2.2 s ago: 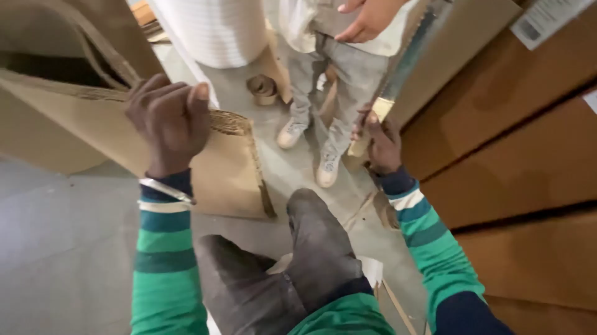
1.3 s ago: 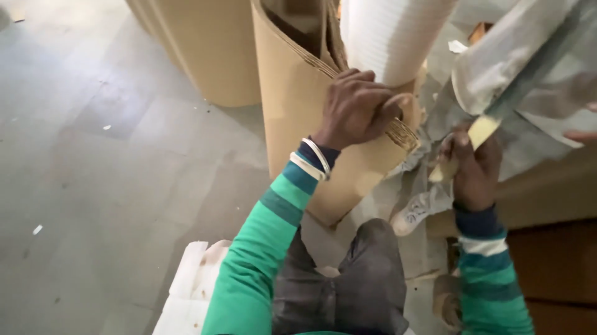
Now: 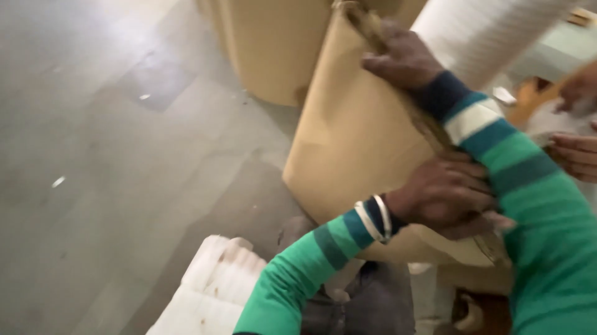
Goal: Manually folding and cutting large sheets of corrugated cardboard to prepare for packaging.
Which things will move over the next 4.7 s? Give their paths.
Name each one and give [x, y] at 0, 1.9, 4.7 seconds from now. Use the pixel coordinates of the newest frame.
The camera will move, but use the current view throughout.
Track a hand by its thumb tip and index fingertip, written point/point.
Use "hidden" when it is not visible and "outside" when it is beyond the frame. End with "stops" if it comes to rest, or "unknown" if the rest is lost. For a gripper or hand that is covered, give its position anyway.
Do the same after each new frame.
folded stack of corrugated cardboard sheets: [368, 140] [372, 154] [451, 173]
left hand: [508, 225]/[487, 213] [498, 232]/[457, 219] [366, 170]/[364, 145]
right hand: [363, 61]/[378, 29] [356, 42]/[385, 3] [459, 99]/[467, 83]

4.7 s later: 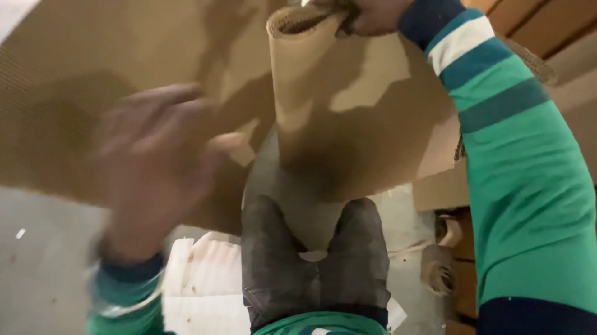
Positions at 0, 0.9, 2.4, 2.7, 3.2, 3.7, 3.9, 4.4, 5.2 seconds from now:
folded stack of corrugated cardboard sheets: [359, 107] [353, 90] [325, 82] [324, 86] [316, 78] [332, 83] [347, 89] [350, 95] [338, 120]
left hand: [226, 133]/[205, 107] [297, 61]/[280, 43] [248, 64]/[214, 30] [244, 44]/[216, 16] [229, 51]/[213, 14] [243, 71]/[215, 48] [262, 79]/[243, 54] [279, 76]/[250, 4] [408, 79]/[431, 20]
right hand: [340, 28]/[344, 7] [409, 63]/[384, 13] [416, 72]/[424, 33] [414, 90]/[407, 58] [400, 75]/[400, 47] unknown

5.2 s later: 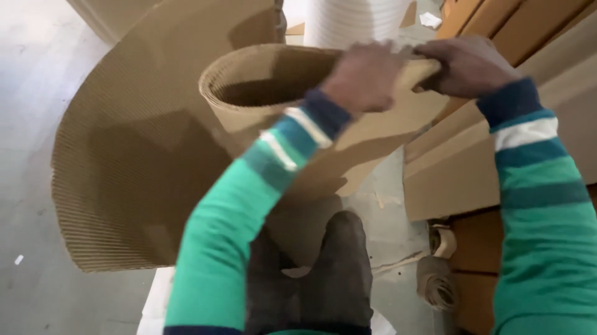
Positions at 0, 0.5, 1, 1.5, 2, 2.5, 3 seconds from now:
folded stack of corrugated cardboard sheets: [322, 140] [325, 122] [327, 121] [318, 116] [316, 120] stops
left hand: [383, 100]/[399, 46] [306, 96]/[293, 74] [262, 104]/[234, 85] [250, 94]/[236, 68] [239, 83]/[226, 77] [242, 86]/[228, 80] [248, 100]/[237, 80]
right hand: [418, 88]/[417, 54] [421, 86]/[425, 62] [430, 96]/[434, 71] [425, 92]/[434, 70] [429, 89]/[432, 67] [437, 92]/[436, 72] [433, 85]/[432, 65]

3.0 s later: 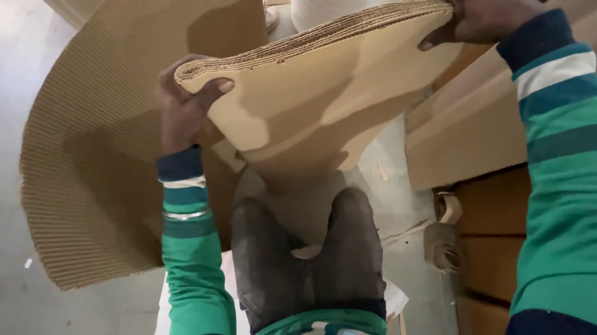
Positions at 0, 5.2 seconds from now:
folded stack of corrugated cardboard sheets: [308, 102] [219, 172]
right hand: [427, 45]/[424, 23] [336, 217]/[334, 180]

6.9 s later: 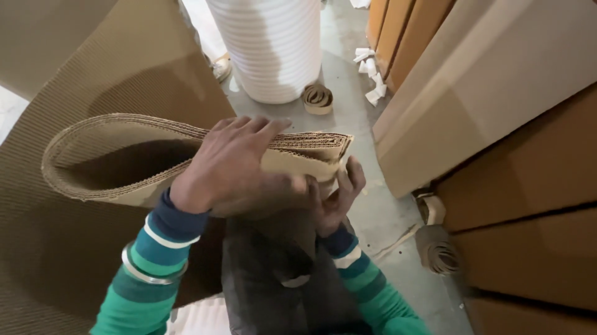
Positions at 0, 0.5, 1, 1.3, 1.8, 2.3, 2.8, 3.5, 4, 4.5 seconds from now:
folded stack of corrugated cardboard sheets: [191, 167] [202, 180] [206, 178] [209, 177] [210, 178] [211, 179] [212, 178] [215, 185] [222, 185] [225, 174]
left hand: [297, 180]/[284, 120] [285, 145]/[279, 133] [285, 142]/[278, 131] [287, 141]/[276, 130] [290, 141]/[279, 126] [291, 147]/[275, 127] [291, 139]/[284, 130] [303, 137]/[288, 126] [301, 134]/[306, 111] [290, 122]/[301, 112]
right hand: [311, 180]/[341, 167] [316, 162]/[336, 148] [313, 176]/[332, 172] [312, 167]/[330, 147] [313, 168]/[337, 159] [312, 164]/[331, 147] [311, 169]/[332, 166] [319, 185]/[325, 169] [309, 181]/[320, 174] [303, 165]/[316, 159]

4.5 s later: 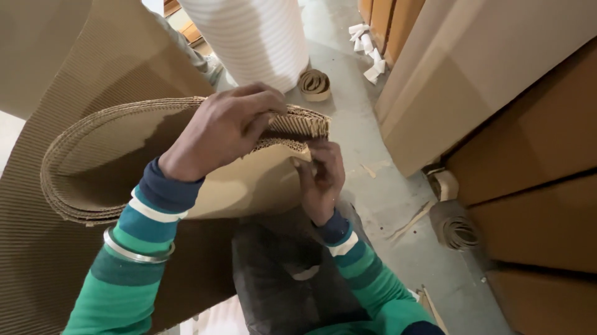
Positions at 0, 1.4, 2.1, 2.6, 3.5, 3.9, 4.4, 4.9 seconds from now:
folded stack of corrugated cardboard sheets: [215, 177] [220, 176] [225, 179] [231, 166] [238, 162] [238, 163] stops
left hand: [271, 117]/[280, 106] [281, 136]/[284, 124] [290, 137]/[288, 129] [280, 135]/[282, 122] [277, 136]/[279, 121] [284, 132]/[286, 115] [287, 126]/[286, 112] [294, 124]/[296, 111]
right hand: [296, 158]/[307, 151] [319, 139]/[321, 129] [326, 111]/[332, 79] [308, 115]/[309, 84] [314, 117]/[326, 80] [312, 126]/[317, 99] [320, 126]/[340, 92] [303, 123]/[305, 106]

